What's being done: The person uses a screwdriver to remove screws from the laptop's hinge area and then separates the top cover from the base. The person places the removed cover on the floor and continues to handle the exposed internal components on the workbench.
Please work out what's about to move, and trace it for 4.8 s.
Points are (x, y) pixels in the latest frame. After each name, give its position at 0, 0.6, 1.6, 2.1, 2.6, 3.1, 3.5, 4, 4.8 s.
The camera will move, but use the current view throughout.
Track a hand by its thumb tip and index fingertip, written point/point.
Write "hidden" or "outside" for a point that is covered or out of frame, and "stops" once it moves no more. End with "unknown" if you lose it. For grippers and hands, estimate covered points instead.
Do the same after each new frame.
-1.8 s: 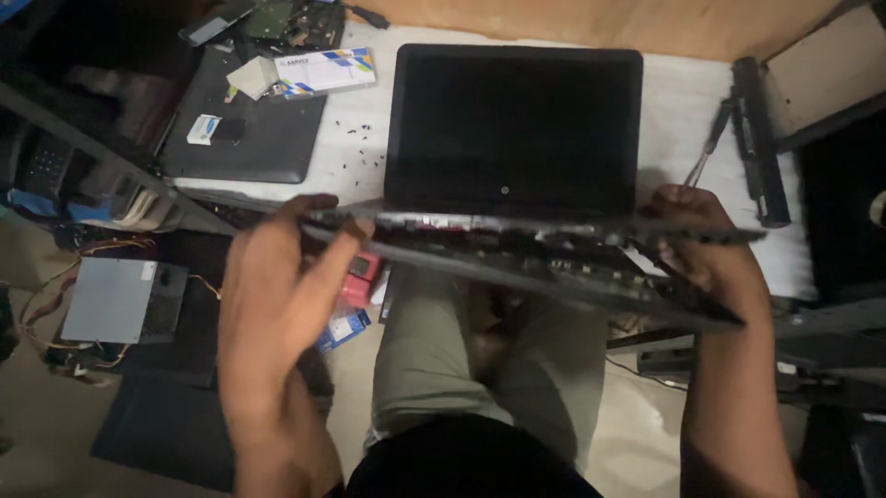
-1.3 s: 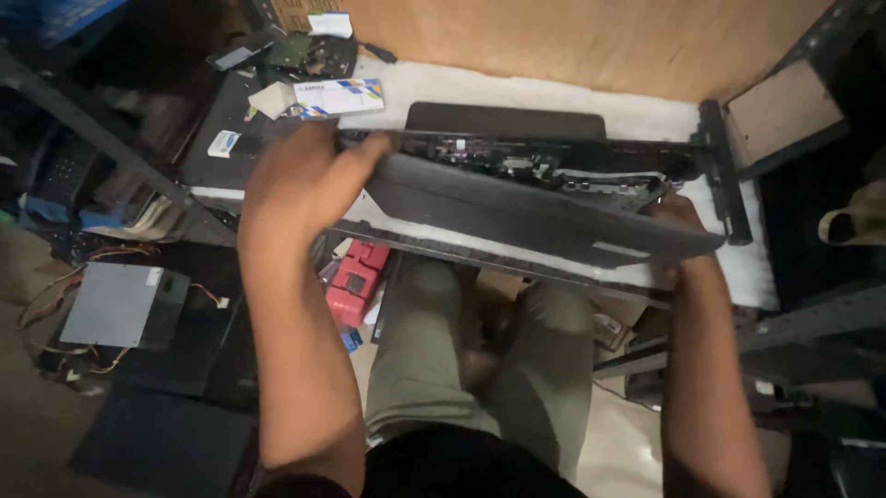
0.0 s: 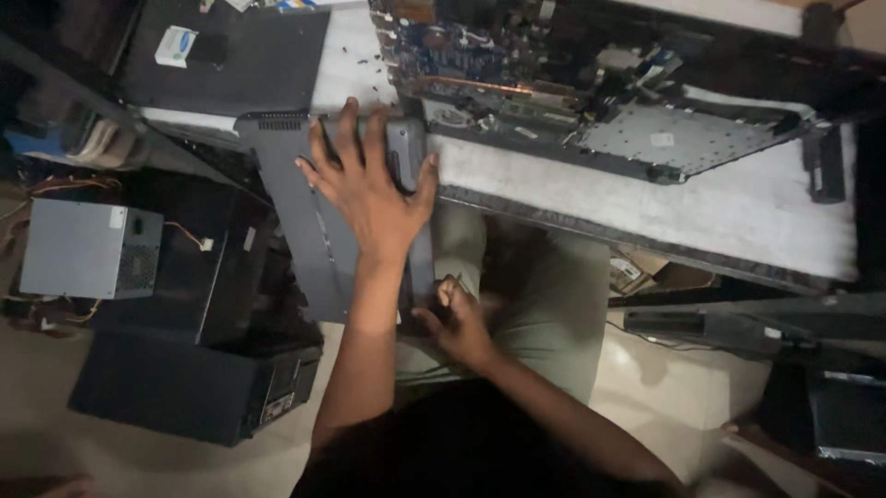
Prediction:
black laptop bottom cover: (346, 219) (294, 312) (490, 320) (515, 268) (523, 256) (472, 278) (410, 249) (431, 253) (405, 258)
thin pry tools: (450, 288) (481, 462) (569, 464) (616, 387) (582, 360) hidden hidden hidden hidden
left hand: (430, 154)/(381, 110) (141, 360)/(151, 302) (384, 282)/(387, 263) (422, 226)/(428, 213) (414, 219)/(435, 227) (354, 280)/(355, 244) (362, 295)/(349, 271) (413, 284)/(389, 256) (408, 286)/(381, 274)
right hand: (414, 315)/(442, 301) (468, 399)/(481, 398) (579, 411)/(588, 414) (629, 351)/(637, 354) (599, 326)/(603, 323) (621, 303)/(615, 320) (509, 245)/(498, 258) (460, 224)/(457, 237) (428, 242)/(430, 248)

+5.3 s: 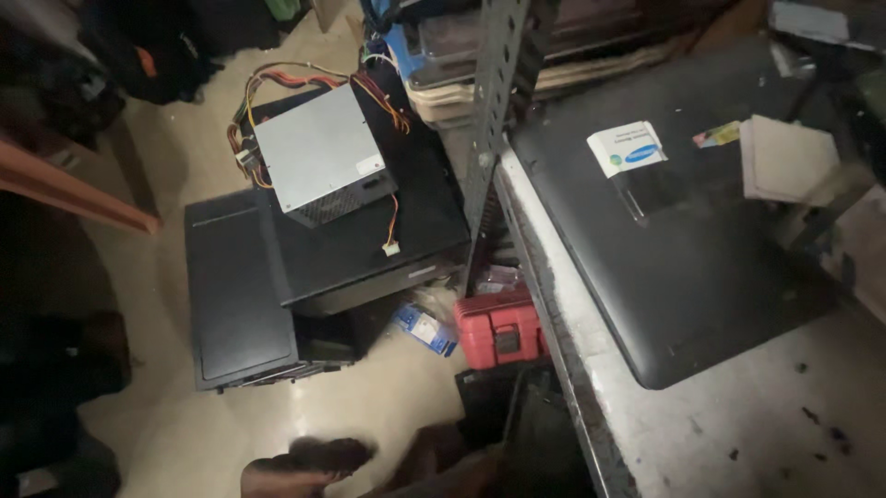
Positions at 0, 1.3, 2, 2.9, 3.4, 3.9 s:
black laptop bottom cover: (519, 422) outside outside stops
left hand: (479, 458)/(471, 405) (407, 437)/(444, 411) outside/(785, 451) (721, 461)/(727, 422) (727, 460)/(759, 420) (731, 470)/(797, 409)
right hand: (538, 415)/(535, 417) outside unknown

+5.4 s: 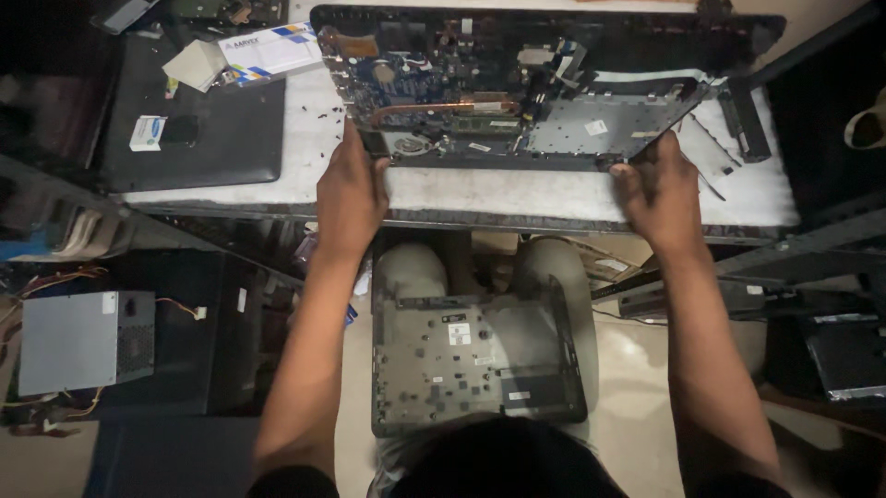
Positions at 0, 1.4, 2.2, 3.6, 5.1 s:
black laptop with exposed motherboard: (526, 90) (518, 72) (511, 66) stops
left hand: (382, 162)/(348, 116) (383, 159)/(347, 99) (381, 158)/(361, 92) (386, 148)/(371, 112) (388, 149)/(371, 103)
right hand: (611, 160)/(643, 126) (614, 157)/(630, 124) (613, 158)/(632, 110) (613, 154)/(620, 132) (614, 156)/(626, 77)

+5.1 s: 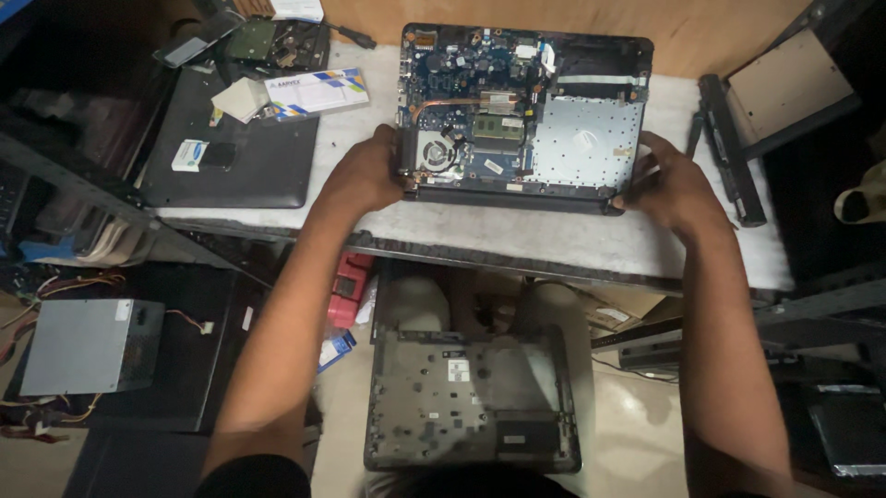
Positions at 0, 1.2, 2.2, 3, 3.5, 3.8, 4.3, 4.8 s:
black laptop with exposed motherboard: (521, 118) (520, 119) (519, 122) (511, 162) (511, 134) (510, 137) stops
right hand: (618, 209)/(632, 139) (622, 213)/(633, 152) (623, 213)/(630, 162) (627, 206)/(632, 173) (620, 211)/(623, 174) (618, 211)/(627, 180) (612, 213)/(623, 180) (615, 214)/(623, 189)

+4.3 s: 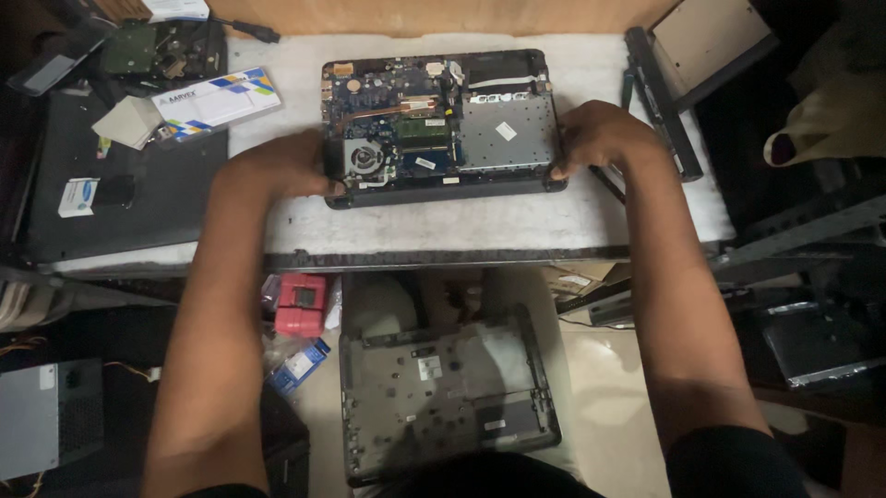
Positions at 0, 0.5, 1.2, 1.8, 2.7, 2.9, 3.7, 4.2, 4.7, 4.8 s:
silver optical drive: (710, 44) (710, 44) (710, 44) (715, 35) (524, 40) (549, 20) (610, 17) (717, 33) (709, 42) (709, 41)
left hand: (337, 197)/(325, 148) (337, 198)/(322, 157) (338, 191)/(321, 171) (339, 198)/(318, 160) (328, 191)/(316, 177) (322, 192)/(314, 178) (300, 189)/(292, 178) (282, 8)/(290, 12) (301, 35)/(321, 49) (304, 36)/(330, 51)
right hand: (560, 181)/(566, 146) (563, 182)/(567, 155) (557, 175)/(556, 145) (747, 33)/(823, 11) (559, 90)/(565, 82) (586, 63)/(619, 41) (640, 43)/(676, 24) (742, 59)/(761, 54) (744, 59)/(746, 39) (742, 62)/(732, 36)

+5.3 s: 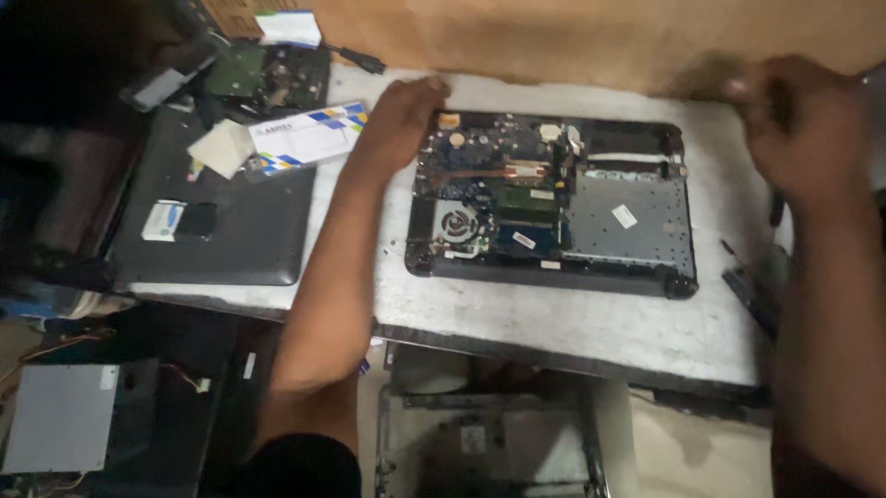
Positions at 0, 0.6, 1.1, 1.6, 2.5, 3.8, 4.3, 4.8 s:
black laptop with exposed motherboard: (551, 202) (548, 202) (550, 220) (558, 220) (570, 207) stops
silver optical drive: (880, 123) (860, 139) stops
left hand: (434, 83)/(443, 98) (418, 71)/(425, 94) (426, 80)/(437, 110) (397, 56)/(450, 118) (399, 49)/(448, 94) (385, 54)/(442, 95) (395, 56)/(444, 95) (398, 57)/(445, 96)
right hand: (750, 92)/(760, 91) (687, 110)/(681, 111) (673, 111)/(659, 121) (690, 102)/(670, 120) (852, 80)/(745, 120) (873, 90)/(734, 119) (858, 94)/(732, 110) (854, 96)/(735, 114)

